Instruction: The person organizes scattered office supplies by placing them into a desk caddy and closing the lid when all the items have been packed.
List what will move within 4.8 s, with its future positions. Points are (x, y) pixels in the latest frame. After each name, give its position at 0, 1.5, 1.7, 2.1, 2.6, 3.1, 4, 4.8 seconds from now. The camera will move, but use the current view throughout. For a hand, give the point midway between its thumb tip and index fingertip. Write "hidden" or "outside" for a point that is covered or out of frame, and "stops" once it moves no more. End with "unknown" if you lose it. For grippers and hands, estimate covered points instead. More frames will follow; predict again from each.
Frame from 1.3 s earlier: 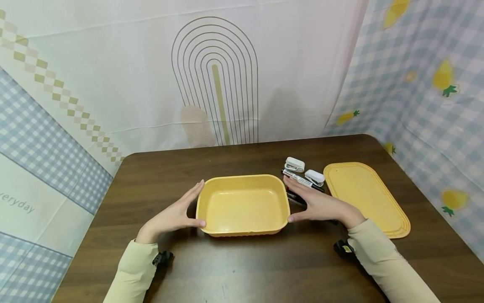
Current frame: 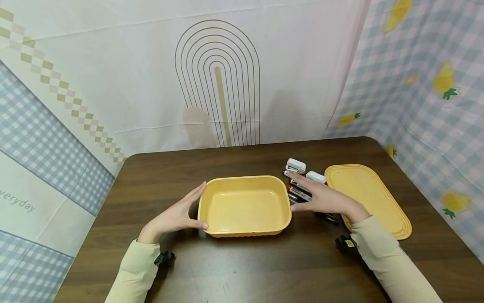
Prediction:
right hand: (290, 189) (310, 152) (311, 151) (312, 155) (310, 159) (305, 163) (296, 165) (297, 166)

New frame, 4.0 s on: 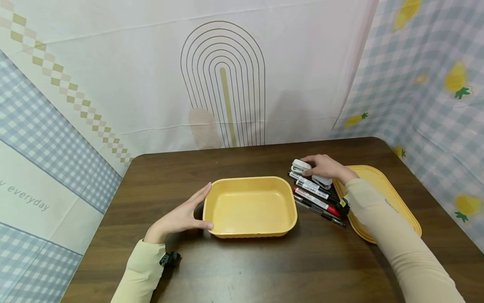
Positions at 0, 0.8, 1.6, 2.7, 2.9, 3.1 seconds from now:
small white stapler: (301, 167) (302, 167) (302, 166) (307, 141) (309, 136) (309, 129)
right hand: (302, 166) (302, 167) (304, 165) (309, 143) (310, 138) (311, 131)

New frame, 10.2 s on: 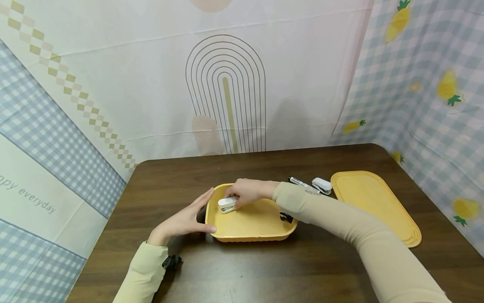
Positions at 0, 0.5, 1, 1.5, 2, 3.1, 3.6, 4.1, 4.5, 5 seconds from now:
right hand: (232, 205) (233, 205) (233, 205) (231, 204) (228, 193) (257, 161) (280, 153) (294, 155) (294, 164) (296, 172)

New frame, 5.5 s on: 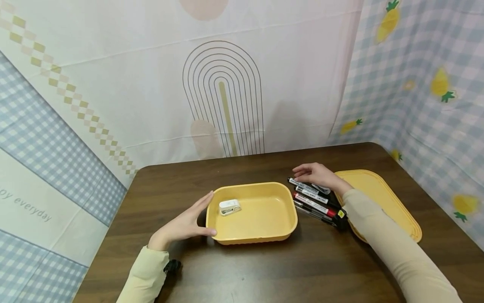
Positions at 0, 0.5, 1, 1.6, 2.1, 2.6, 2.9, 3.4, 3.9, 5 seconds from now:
white marker with black cap: (307, 188) (307, 188) (307, 189) (307, 189) (309, 186) (307, 177) (307, 175) (307, 167) (300, 163) (272, 177)
right hand: (296, 175) (294, 179) (293, 183) (292, 185) (292, 176) (298, 164) (300, 160) (304, 149) (299, 145) (265, 158)

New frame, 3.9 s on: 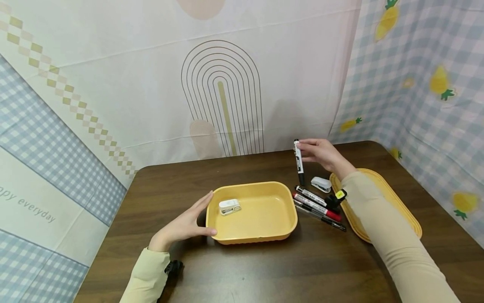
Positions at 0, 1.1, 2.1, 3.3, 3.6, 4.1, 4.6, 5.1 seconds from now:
white marker with black cap: (299, 162) (271, 177) (264, 197) (264, 209) (264, 208) (260, 208) (259, 210) (255, 230)
right hand: (298, 144) (264, 157) (253, 180) (250, 195) (248, 195) (244, 196) stops

